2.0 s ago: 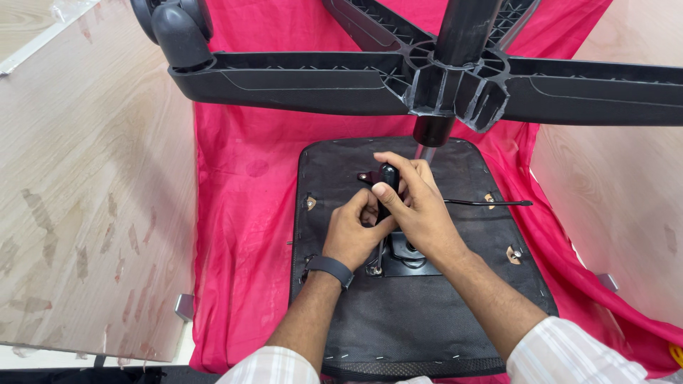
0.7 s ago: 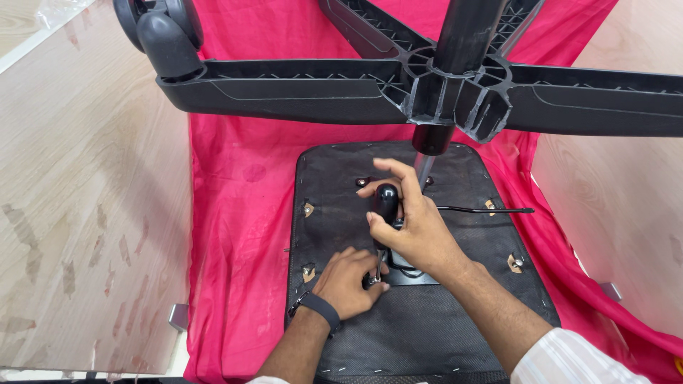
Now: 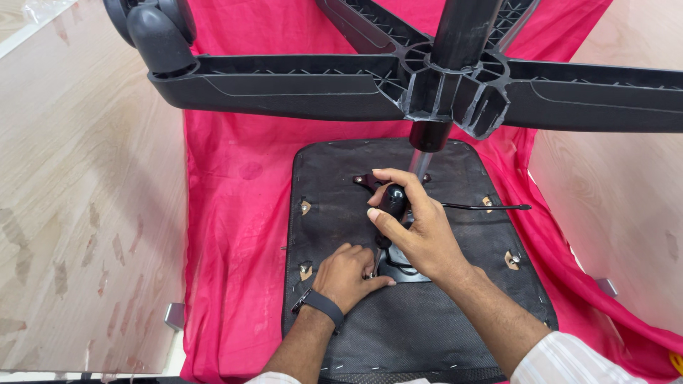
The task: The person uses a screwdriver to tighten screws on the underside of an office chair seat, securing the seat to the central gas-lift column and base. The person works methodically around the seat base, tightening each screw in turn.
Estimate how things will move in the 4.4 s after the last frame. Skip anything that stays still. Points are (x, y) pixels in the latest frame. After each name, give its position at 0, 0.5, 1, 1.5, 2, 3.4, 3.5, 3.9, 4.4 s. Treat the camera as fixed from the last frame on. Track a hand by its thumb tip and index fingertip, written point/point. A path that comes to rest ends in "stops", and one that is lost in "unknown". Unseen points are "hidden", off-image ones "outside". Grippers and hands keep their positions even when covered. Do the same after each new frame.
left hand: (394, 285)/(365, 275) (382, 275)/(376, 269) (391, 278)/(372, 273) (403, 229)/(400, 221) (405, 236)/(379, 229) (407, 235)/(398, 219) (409, 239)/(400, 224) (400, 232)/(390, 226) (399, 236)/(395, 226)
right hand: (374, 214)/(376, 177) (392, 187)/(392, 173) (393, 196)/(403, 178) (395, 205)/(404, 189) (388, 207)/(386, 180) (388, 200)/(404, 162) (386, 205)/(404, 169) (384, 209)/(412, 173) (388, 223)/(388, 181)

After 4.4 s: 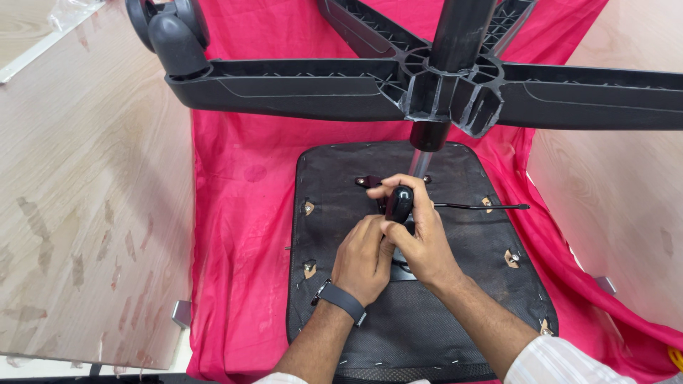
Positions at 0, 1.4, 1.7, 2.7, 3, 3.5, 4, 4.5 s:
black-handled screwdriver: (394, 219) (384, 224) (399, 222) (470, 219) (494, 233) (492, 238) (483, 236) (486, 238)
left hand: (397, 232)/(393, 224) (392, 276)/(372, 273) (394, 269)/(371, 267) (455, 278)/(450, 252) (457, 283)/(455, 278) (449, 276)/(450, 271) (453, 272)/(448, 271) (456, 278)/(449, 272)
right hand: (386, 220)/(386, 179) (386, 209)/(389, 183) (401, 194)/(409, 173) (450, 191)/(476, 182) (485, 198)/(502, 211) (499, 202)/(513, 211) (480, 203)/(498, 209) (480, 205)/(497, 213)

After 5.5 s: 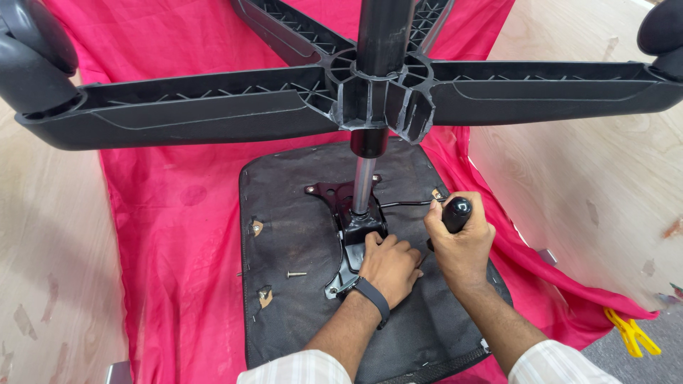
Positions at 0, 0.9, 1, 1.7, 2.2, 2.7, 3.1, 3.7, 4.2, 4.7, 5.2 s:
black-handled screwdriver: (440, 236) (442, 237) (442, 237) (437, 238) (429, 226) (436, 229) (440, 230) (438, 233) (441, 235) (436, 240) (427, 238)
left hand: (422, 273)/(414, 267) (420, 273)/(416, 271) (420, 273)/(415, 268) (417, 273)/(412, 268) (419, 251)/(420, 251) (440, 249)/(433, 232) (441, 246)/(437, 236) (433, 249)/(429, 237) (437, 256)/(436, 234) (432, 263)/(423, 248) (432, 246)/(423, 243)
right hand: (432, 202)/(447, 209) (435, 203)/(447, 212) (434, 203)/(447, 211) (427, 207)/(441, 214) (418, 209)/(442, 198) (443, 201)/(453, 184) (454, 197)/(444, 200) (446, 195)/(438, 210) (462, 189)/(446, 205) (454, 183)/(445, 200) (449, 182)/(431, 194)

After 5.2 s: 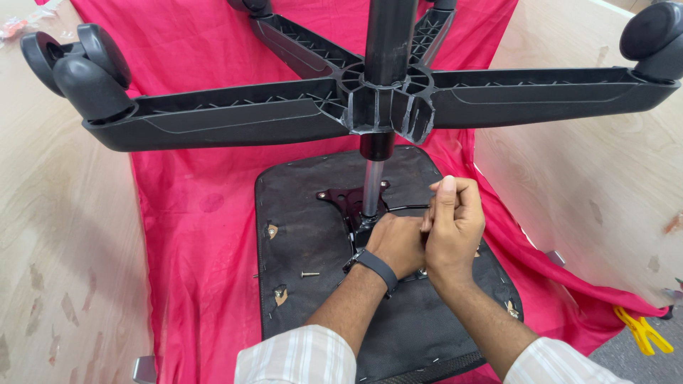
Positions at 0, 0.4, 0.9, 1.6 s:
left hand: (436, 244)/(428, 242) (433, 251)/(426, 237) (436, 251)/(437, 228) (434, 247)/(435, 228)

